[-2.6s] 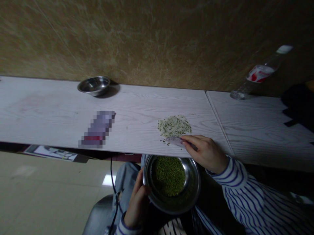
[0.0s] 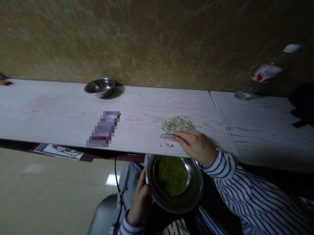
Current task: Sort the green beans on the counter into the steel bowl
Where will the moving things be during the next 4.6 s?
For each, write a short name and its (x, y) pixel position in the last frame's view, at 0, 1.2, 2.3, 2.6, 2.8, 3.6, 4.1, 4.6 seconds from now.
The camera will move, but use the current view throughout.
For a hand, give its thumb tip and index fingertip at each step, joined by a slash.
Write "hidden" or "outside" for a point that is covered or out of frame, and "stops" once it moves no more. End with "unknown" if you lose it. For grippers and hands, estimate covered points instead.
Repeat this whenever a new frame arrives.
clear plastic protractor: (171, 137) (181, 138) (188, 141) (188, 141) (186, 143) (176, 142) (185, 144) (171, 141)
right hand: (177, 137)/(171, 135) (189, 138)/(184, 136) (196, 140)/(190, 138) (197, 140)/(190, 139) (195, 142)/(189, 140) (183, 142)/(177, 139) (193, 145)/(187, 141) (178, 141)/(172, 137)

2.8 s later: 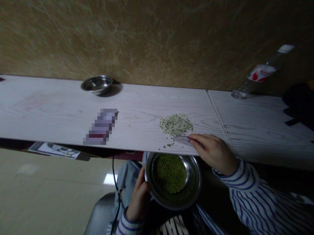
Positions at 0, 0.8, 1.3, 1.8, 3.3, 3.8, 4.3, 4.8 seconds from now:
large steel bowl of green beans: (173, 180) (173, 179) (173, 179) (170, 178) (177, 179) (179, 178) (180, 179) (181, 180)
clear plastic protractor: (184, 140) (174, 139) (183, 142) (169, 138) (179, 132) (179, 121) (185, 123) (192, 126)
left hand: (150, 180)/(150, 162) (151, 181)/(151, 162) (152, 180)/(151, 162) (149, 180)/(149, 161) (156, 178)/(156, 160) (158, 176)/(159, 159) (160, 175)/(159, 159) (160, 177)/(159, 162)
right hand: (193, 139)/(186, 138) (181, 139)/(176, 137) (191, 142)/(185, 139) (176, 139)/(170, 135) (186, 129)/(179, 128) (185, 119)/(179, 117) (192, 122)/(185, 120) (199, 125)/(193, 123)

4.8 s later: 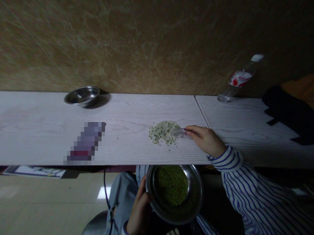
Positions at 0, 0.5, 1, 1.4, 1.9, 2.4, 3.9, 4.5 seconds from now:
clear plastic protractor: (182, 133) (186, 136) (186, 146) (189, 147) (191, 150) (187, 149) stops
right hand: (188, 132)/(182, 130) (192, 135)/(187, 133) (193, 144)/(187, 141) (197, 146)/(191, 143) (199, 148)/(193, 146) (195, 148)/(189, 146) (193, 147)/(187, 145) (193, 145)/(188, 142)

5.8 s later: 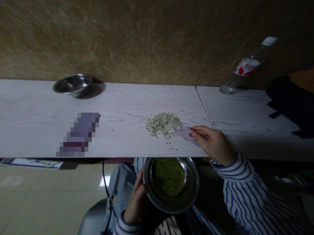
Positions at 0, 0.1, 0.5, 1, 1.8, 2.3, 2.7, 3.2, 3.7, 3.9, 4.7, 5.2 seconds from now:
clear plastic protractor: (186, 134) (185, 133) (185, 137) (186, 139) (182, 140) (183, 140) (181, 141) (184, 138) (183, 138) (184, 140) (180, 137) (181, 137)
right hand: (192, 133)/(188, 129) (191, 132)/(187, 128) (190, 136)/(186, 133) (192, 138)/(187, 135) (188, 139)/(183, 136) (188, 138)/(183, 135) (186, 140)/(181, 136) (190, 137)/(186, 133) (189, 137)/(184, 134) (189, 140)/(184, 136) (186, 137)/(182, 133) (186, 136)/(181, 132)

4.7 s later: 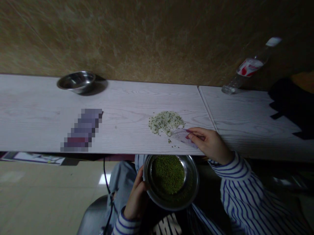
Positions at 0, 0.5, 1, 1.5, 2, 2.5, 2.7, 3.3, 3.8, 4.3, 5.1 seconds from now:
large steel bowl of green beans: (171, 180) (171, 181) (169, 180) (168, 180) (167, 179) (169, 179) (168, 180) (164, 178) (171, 180) (166, 177) (164, 172)
clear plastic protractor: (183, 136) (183, 135) (179, 136) (176, 134) (172, 136) (177, 139) (173, 141) (166, 148) (182, 143) (197, 136) (167, 134)
left hand: (149, 182)/(149, 164) (148, 182)/(148, 163) (147, 181)/(148, 163) (145, 180)/(146, 162) (145, 180)/(145, 163) (146, 182)/(147, 162) (146, 182)/(146, 162) (142, 181)/(142, 163) (149, 183)/(150, 164) (146, 178)/(144, 163) (144, 171)/(144, 158)
right hand: (188, 135)/(184, 132) (188, 135)/(183, 130) (185, 134)/(180, 131) (181, 133)/(176, 130) (177, 134)/(172, 131) (182, 139)/(177, 134) (179, 139)/(174, 135) (170, 144)/(163, 142) (186, 142)/(182, 137) (200, 135)/(199, 131) (170, 133)/(167, 130)

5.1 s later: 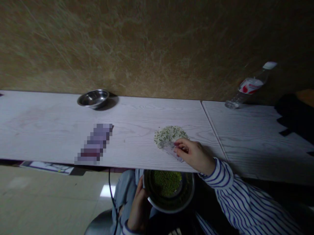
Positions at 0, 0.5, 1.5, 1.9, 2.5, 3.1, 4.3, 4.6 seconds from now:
clear plastic protractor: (172, 149) (168, 136) (162, 116) (162, 124) (167, 128) (169, 140) (183, 149) (179, 148)
right hand: (175, 148)/(172, 145) (174, 135)/(169, 134) (163, 114)/(159, 113) (163, 121)/(158, 122) (171, 126)/(167, 125) (174, 137)/(169, 136) (190, 147)/(184, 146) (186, 147)/(179, 145)

